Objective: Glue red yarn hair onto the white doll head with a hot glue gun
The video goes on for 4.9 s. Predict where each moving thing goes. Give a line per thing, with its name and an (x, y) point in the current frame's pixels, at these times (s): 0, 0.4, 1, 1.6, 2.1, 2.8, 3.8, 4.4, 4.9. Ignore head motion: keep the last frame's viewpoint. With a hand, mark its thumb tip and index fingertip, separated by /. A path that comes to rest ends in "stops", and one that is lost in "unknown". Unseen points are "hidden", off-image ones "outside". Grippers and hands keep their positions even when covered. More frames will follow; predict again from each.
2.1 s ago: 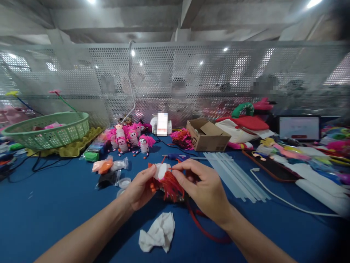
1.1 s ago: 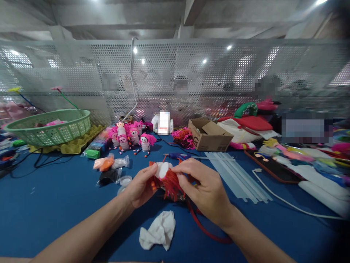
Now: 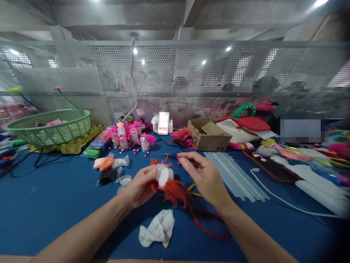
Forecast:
white doll with red yarn hair: (167, 181) (170, 191) (167, 178) (167, 178) (166, 178) (163, 176) (162, 175) (161, 171) (161, 171)
left hand: (159, 169)/(170, 167) (163, 179)/(173, 178) (160, 165)/(166, 166) (160, 165)/(166, 166) (160, 165)/(166, 166) (158, 164)/(165, 167) (157, 164)/(165, 165) (156, 163)/(162, 162) (157, 164)/(163, 163)
right hand: (181, 161)/(176, 158) (171, 164)/(170, 166) (180, 172)/(174, 172) (179, 175)/(172, 175) (179, 175)/(172, 176) (178, 176)/(168, 171) (176, 176)/(167, 172) (175, 173)/(169, 167) (174, 172)/(167, 170)

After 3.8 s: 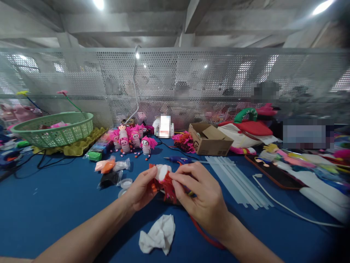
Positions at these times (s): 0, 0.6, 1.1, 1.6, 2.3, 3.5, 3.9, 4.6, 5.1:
left hand: (158, 167)/(166, 169) (158, 166)/(163, 166) (158, 168)/(164, 167) (158, 168)/(165, 168) (159, 169)/(165, 168) (158, 166)/(164, 167) (159, 168)/(164, 167) (159, 169)/(165, 164) (154, 162)/(159, 161)
right hand: (177, 180)/(168, 176) (176, 178)/(171, 171) (175, 176)/(168, 174) (175, 177)/(168, 175) (175, 177)/(169, 173) (178, 177)/(171, 168) (176, 177)/(169, 174) (176, 179)/(168, 174) (186, 168)/(179, 159)

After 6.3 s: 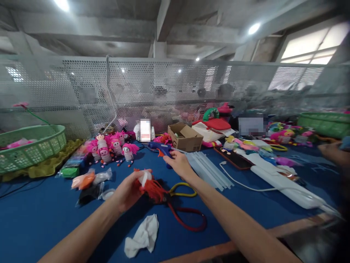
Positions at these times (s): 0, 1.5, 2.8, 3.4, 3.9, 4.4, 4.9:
white doll with red yarn hair: (149, 184) (158, 196) (156, 198) (146, 173) (135, 170) (147, 182) (149, 185)
blue hot glue gun: (163, 150) (162, 153) (176, 145) (170, 158) (164, 163) stops
left hand: (146, 173)/(152, 172) (162, 157)/(160, 162) (164, 194)/(161, 189) (145, 177)/(145, 171) (127, 171)/(130, 168) (140, 178)/(146, 180) (152, 190)/(153, 179)
right hand: (165, 157)/(166, 159) (178, 144)/(177, 146) (172, 149)/(173, 158) (168, 158)/(171, 163) (162, 161)/(164, 163) (151, 176)/(156, 182) (150, 178)/(153, 185)

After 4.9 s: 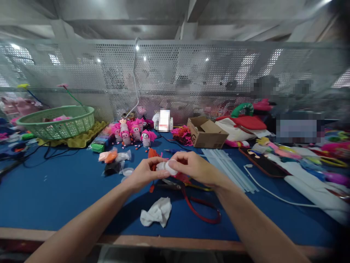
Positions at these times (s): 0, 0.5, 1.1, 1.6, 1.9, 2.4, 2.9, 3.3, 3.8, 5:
left hand: (170, 173)/(171, 164) (167, 173)/(169, 163) (167, 174)/(169, 163) (166, 169)/(168, 160) (167, 168)/(168, 158) (168, 168)/(169, 160) (166, 168)/(169, 161) (166, 167)/(170, 161) (163, 164)/(169, 163) (165, 167)/(168, 165)
right hand: (170, 162)/(171, 169) (175, 162)/(173, 165) (172, 164)/(173, 169) (176, 156)/(171, 168) (172, 159)/(171, 165) (171, 161)/(172, 165) (174, 155)/(171, 165) (171, 160)/(169, 162) (172, 164)/(168, 159) (170, 166)/(169, 164)

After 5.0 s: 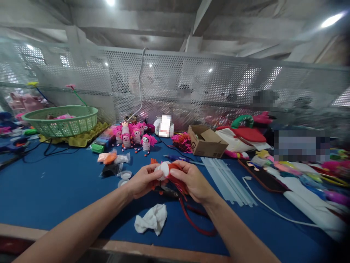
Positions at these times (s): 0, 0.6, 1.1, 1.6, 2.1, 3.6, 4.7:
left hand: (164, 172)/(167, 170) (164, 176)/(166, 168) (163, 176)/(166, 169) (160, 174)/(164, 161) (155, 160)/(162, 173) (155, 161)/(165, 175) (159, 169)/(165, 169)
right hand: (169, 171)/(168, 169) (169, 167)/(169, 174) (168, 167)/(169, 174) (179, 161)/(167, 166) (170, 166)/(167, 164) (171, 164)/(168, 161) (176, 164)/(172, 164)

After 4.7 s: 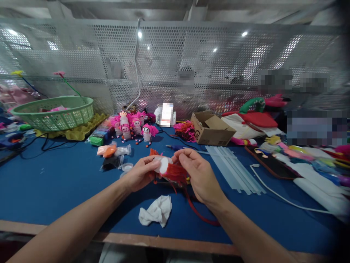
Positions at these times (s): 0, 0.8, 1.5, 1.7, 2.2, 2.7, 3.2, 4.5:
white doll with red yarn hair: (167, 167) (165, 163) (164, 164) (164, 165) (165, 165) (166, 164) (165, 166) (153, 140)
left hand: (161, 162)/(168, 160) (160, 158)/(165, 158) (160, 159)/(165, 155) (161, 161)/(165, 156) (162, 159)/(166, 161) (162, 158)/(166, 162) (163, 159)/(167, 157) (148, 133)/(149, 131)
right hand: (179, 156)/(176, 156) (175, 159)/(171, 159) (171, 164)/(167, 169) (170, 163)/(168, 168) (174, 158)/(168, 162) (165, 167)/(164, 165) (169, 162)/(168, 167) (183, 151)/(185, 150)

